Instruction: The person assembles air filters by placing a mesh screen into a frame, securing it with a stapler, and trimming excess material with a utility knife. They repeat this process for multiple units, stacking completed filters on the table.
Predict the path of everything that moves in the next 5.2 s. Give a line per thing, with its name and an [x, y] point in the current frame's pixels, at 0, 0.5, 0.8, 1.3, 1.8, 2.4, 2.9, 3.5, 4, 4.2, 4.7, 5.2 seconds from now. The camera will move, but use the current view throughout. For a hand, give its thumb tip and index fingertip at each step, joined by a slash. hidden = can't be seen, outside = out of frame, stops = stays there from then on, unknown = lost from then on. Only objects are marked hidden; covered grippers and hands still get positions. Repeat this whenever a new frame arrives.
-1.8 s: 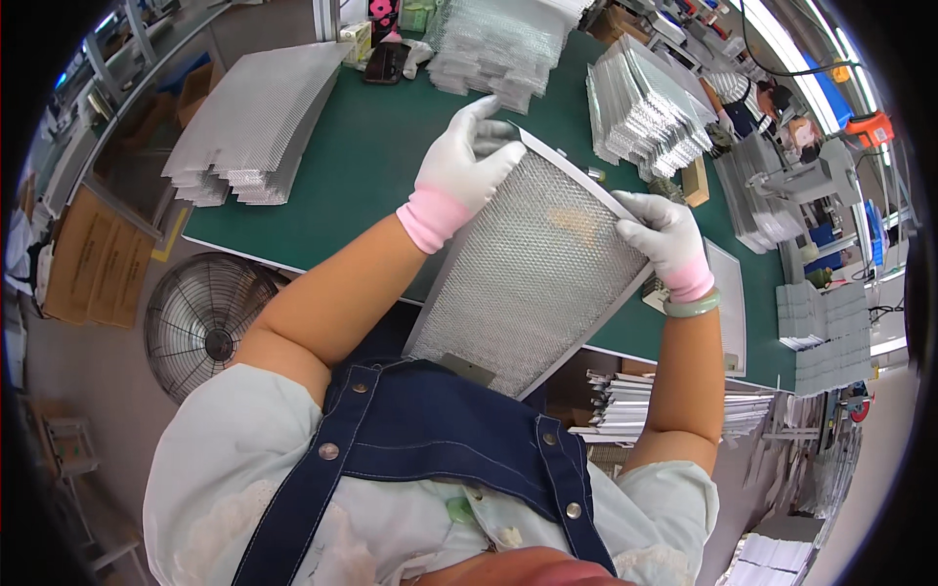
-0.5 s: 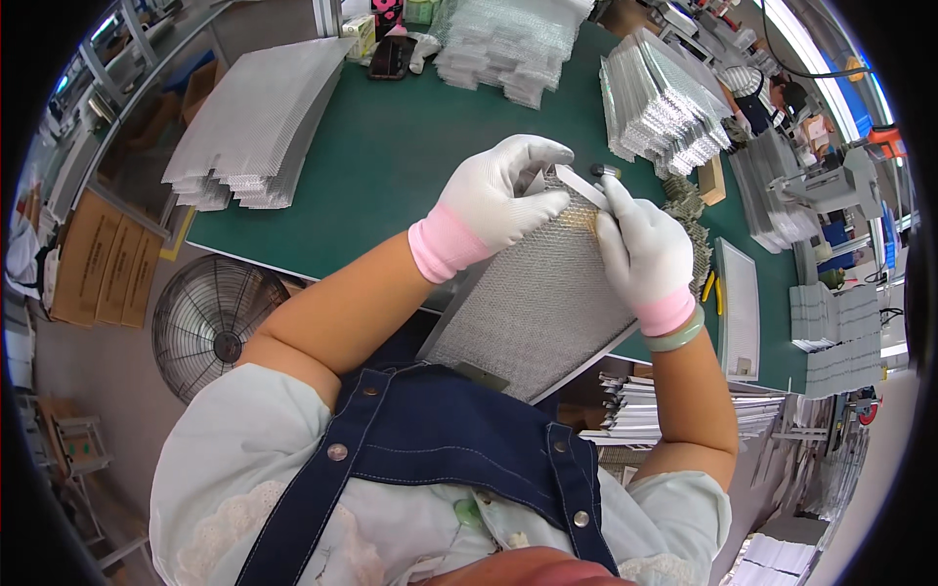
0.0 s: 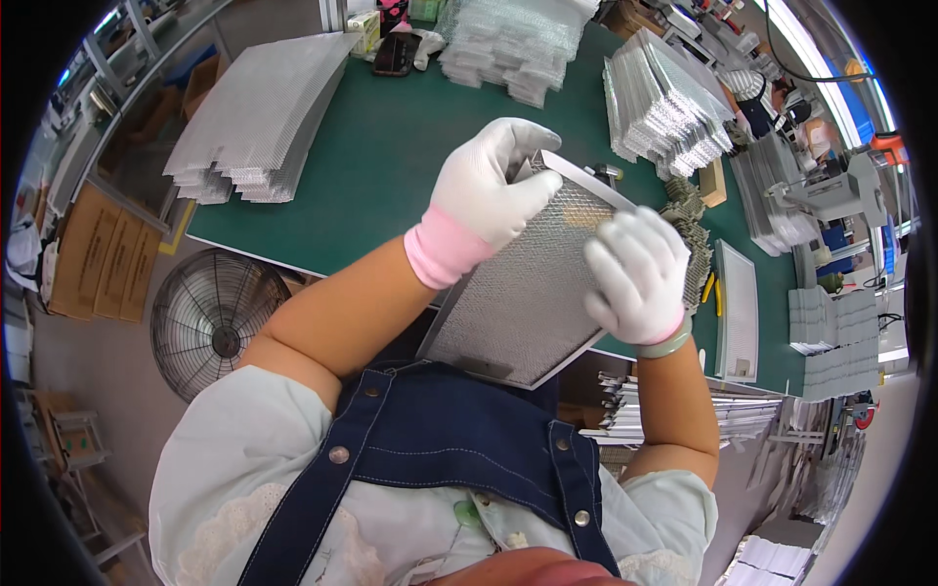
aluminium-framed mesh filter: [533, 275] [531, 286] [530, 290] [531, 288] [532, 293] [493, 266] [500, 263] [496, 261] [497, 265] [500, 262] stops
yellow plastic scraper: [583, 217] [583, 217] [583, 217] [583, 217] [583, 217] [585, 212] [606, 218] [537, 183] [547, 192] [545, 186] [589, 195] [537, 184]
left hand: [555, 180]/[554, 144] [557, 195]/[557, 161] [543, 199]/[552, 168] [539, 214]/[549, 175] [535, 218]/[542, 176] [466, 165]/[451, 146] [465, 178]/[460, 148] [476, 172]/[460, 142] [485, 174]/[463, 142] stops
right hand: [590, 268]/[598, 238] [579, 207]/[592, 191] [577, 213]/[591, 190] [574, 216]/[589, 186] [546, 253]/[591, 191] [586, 224]/[606, 223] [597, 213]/[600, 194] [550, 227]/[550, 201] [550, 216]/[558, 213] [552, 205]/[558, 202] [584, 210]/[590, 191] [557, 212]/[556, 191]

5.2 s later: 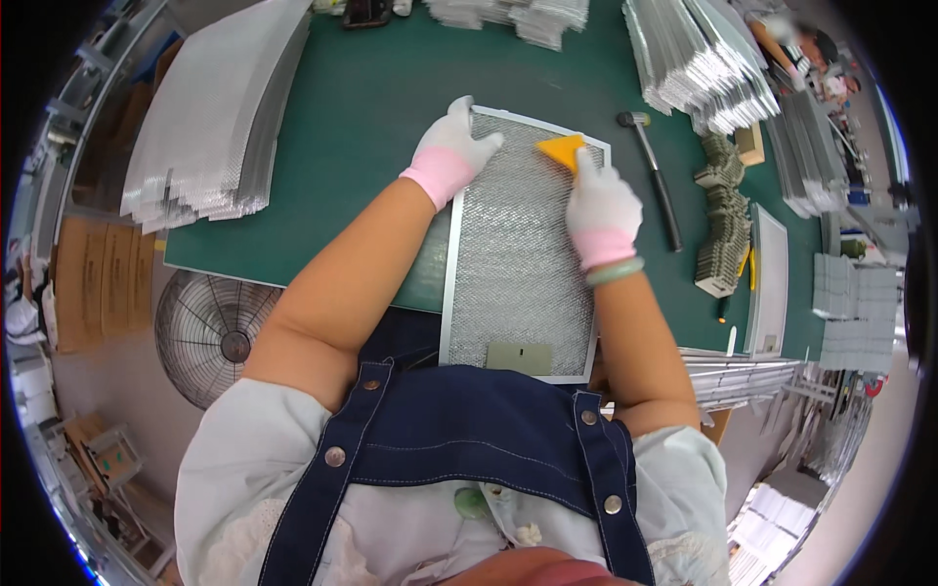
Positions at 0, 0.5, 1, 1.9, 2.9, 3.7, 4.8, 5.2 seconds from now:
aluminium-framed mesh filter: [528, 237] [524, 258] [524, 242] [542, 249] [554, 295] [585, 338] [521, 259] [527, 255]
yellow plastic scraper: [564, 151] [504, 133] [511, 136] [640, 230] stops
left hand: [497, 139]/[464, 98] [485, 149]/[466, 97] [492, 150]/[478, 104] [499, 156]/[486, 110] [535, 179]/[508, 109] [611, 178]/[621, 172] [467, 113]/[461, 97] [488, 135]/[474, 116]
right hand: [586, 181]/[585, 154] [502, 152]/[517, 144] [529, 169]/[533, 145] [657, 215]/[665, 179] [573, 139]/[603, 163] [655, 190]/[655, 182] [746, 250]/[754, 244] [734, 252]/[742, 264]

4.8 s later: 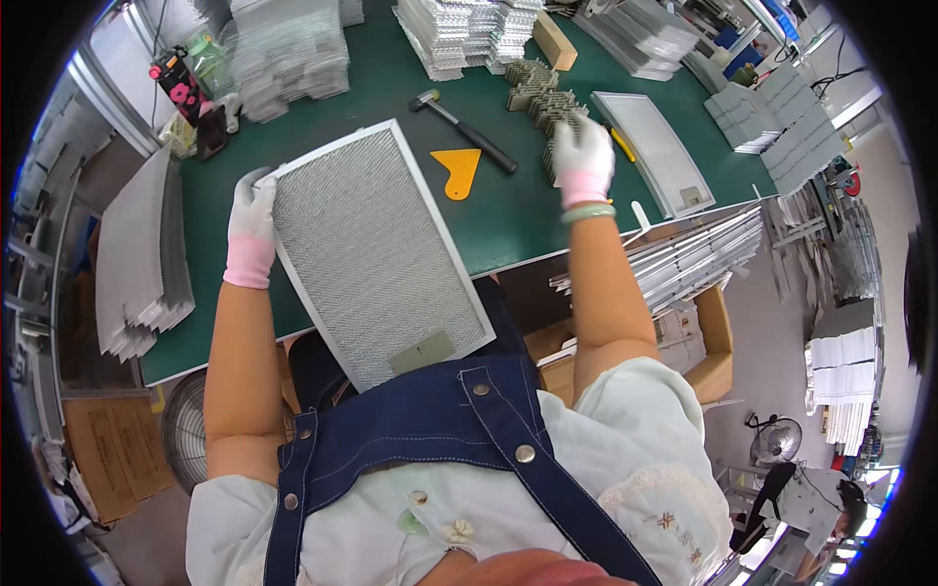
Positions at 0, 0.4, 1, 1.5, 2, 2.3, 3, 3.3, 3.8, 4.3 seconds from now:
aluminium-framed mesh filter: [374, 256] [396, 255] [393, 254] [398, 257] [396, 255] [398, 255] [398, 257] [401, 254] [295, 153] [270, 206]
yellow-handled cutting pliers: [621, 141] [610, 138] [498, 178] [483, 186] [446, 156] [445, 157] [441, 159] [465, 131] [508, 136] hidden
black-handled mallet: [465, 130] [465, 130] [465, 130] [465, 130] [465, 130] [465, 130] [465, 130] [465, 130] [465, 130] [446, 116]
left hand: [270, 178]/[270, 171] [313, 185]/[303, 178] [310, 182]/[303, 182] [311, 185]/[305, 179] [315, 183]/[308, 178] [317, 182]/[310, 178] [316, 184]/[309, 179] [317, 183]/[310, 179] outside [448, 241]/[437, 195]
right hand: [563, 123]/[573, 115] [599, 144]/[617, 150] [523, 161]/[513, 172] [486, 203]/[491, 177] [451, 171]/[448, 132] [449, 170]/[450, 132] [444, 171]/[442, 146] [459, 141]/[464, 127] [490, 136]/[507, 117] [461, 133]/[473, 128]

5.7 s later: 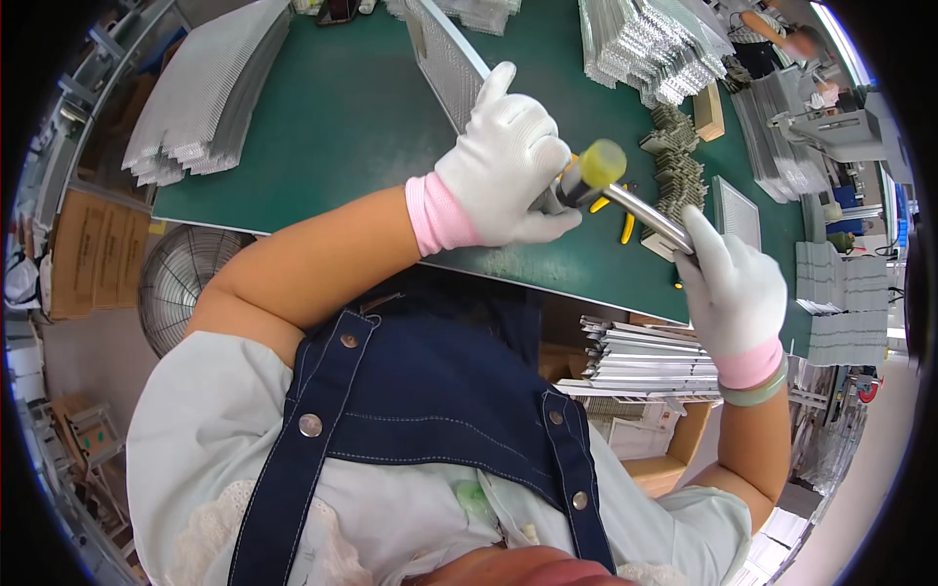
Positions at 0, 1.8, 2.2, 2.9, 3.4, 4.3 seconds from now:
aluminium-framed mesh filter: [457, 76] [482, 101] [478, 100] [483, 96] [487, 89] [415, 179]
black-handled mallet: [652, 217] [613, 231] stops
grey and orange power fastening gun: [835, 135] hidden [766, 108] [723, 73] [703, 77] [800, 143]
left hand: [560, 215]/[554, 163] [613, 196]/[611, 158] [617, 194]/[594, 157] [612, 193]/[614, 151] [611, 207]/[623, 159] [390, 75]/[376, 58]

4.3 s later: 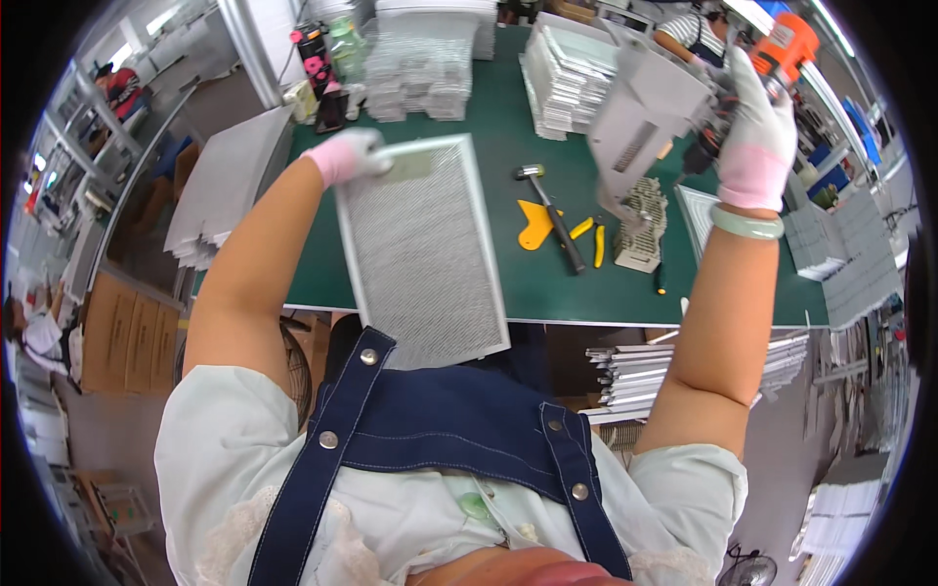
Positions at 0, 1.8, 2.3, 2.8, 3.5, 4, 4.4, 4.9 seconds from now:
aluminium-framed mesh filter: [419, 249] [558, 301] [565, 300] [565, 298] [505, 201] [445, 233] [443, 233] [362, 172]
black-handled mallet: [551, 215] [551, 215] [551, 215] [551, 215] [551, 215] [551, 215] [548, 204] [511, 124]
grey and orange power fastening gun: [682, 110] hidden [609, 154] [620, 150] [663, 101] [684, 77] [664, 39] [664, 39]
left hand: [386, 168]/[374, 156] [534, 263]/[547, 238] [556, 271]/[540, 253] [557, 267]/[543, 248] [386, 152]/[406, 118] [415, 336]/[435, 297] [433, 322]/[460, 292] [369, 252]/[346, 189]

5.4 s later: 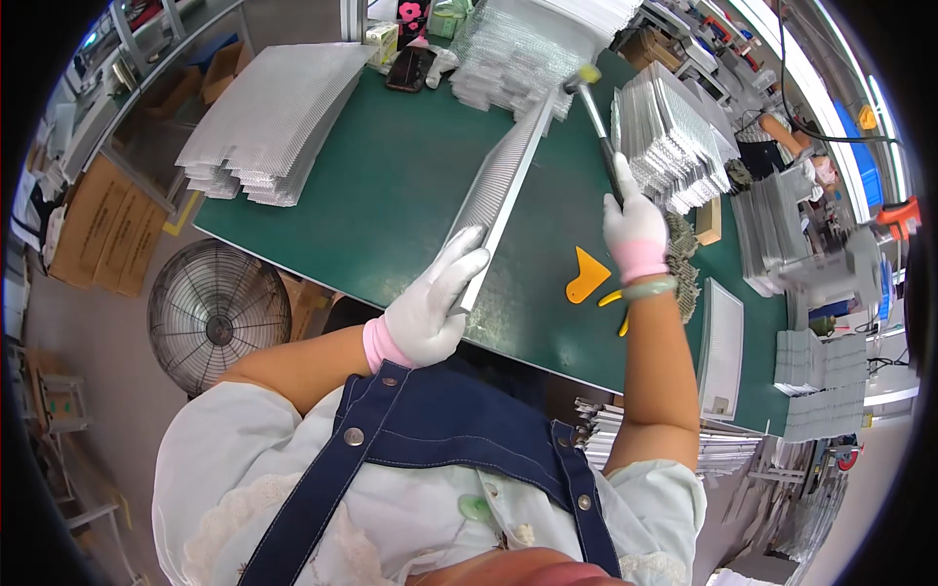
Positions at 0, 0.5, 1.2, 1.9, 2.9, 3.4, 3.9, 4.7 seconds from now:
aluminium-framed mesh filter: [501, 190] [476, 253] [488, 265] [733, 354] [721, 353] stops
black-handled mallet: [605, 144] [598, 224] [604, 263] stops
unframed mesh sheet: [274, 110] [274, 110] [274, 110] [274, 110] [277, 106] [286, 109] [289, 64] [469, 235]
left hand: [448, 306]/[484, 253] [470, 362]/[504, 347] [424, 266]/[406, 258] [514, 351]/[535, 320] [221, 156]/[202, 137] [239, 157]/[229, 145] [213, 73]/[227, 80] [458, 104]/[447, 77]
right hand: [612, 202]/[617, 159] [606, 276]/[615, 241] [515, 357]/[514, 371] [728, 408]/[728, 406] [516, 338]/[524, 315] [517, 331]/[524, 312] [512, 337]/[524, 327] [555, 140]/[557, 139]

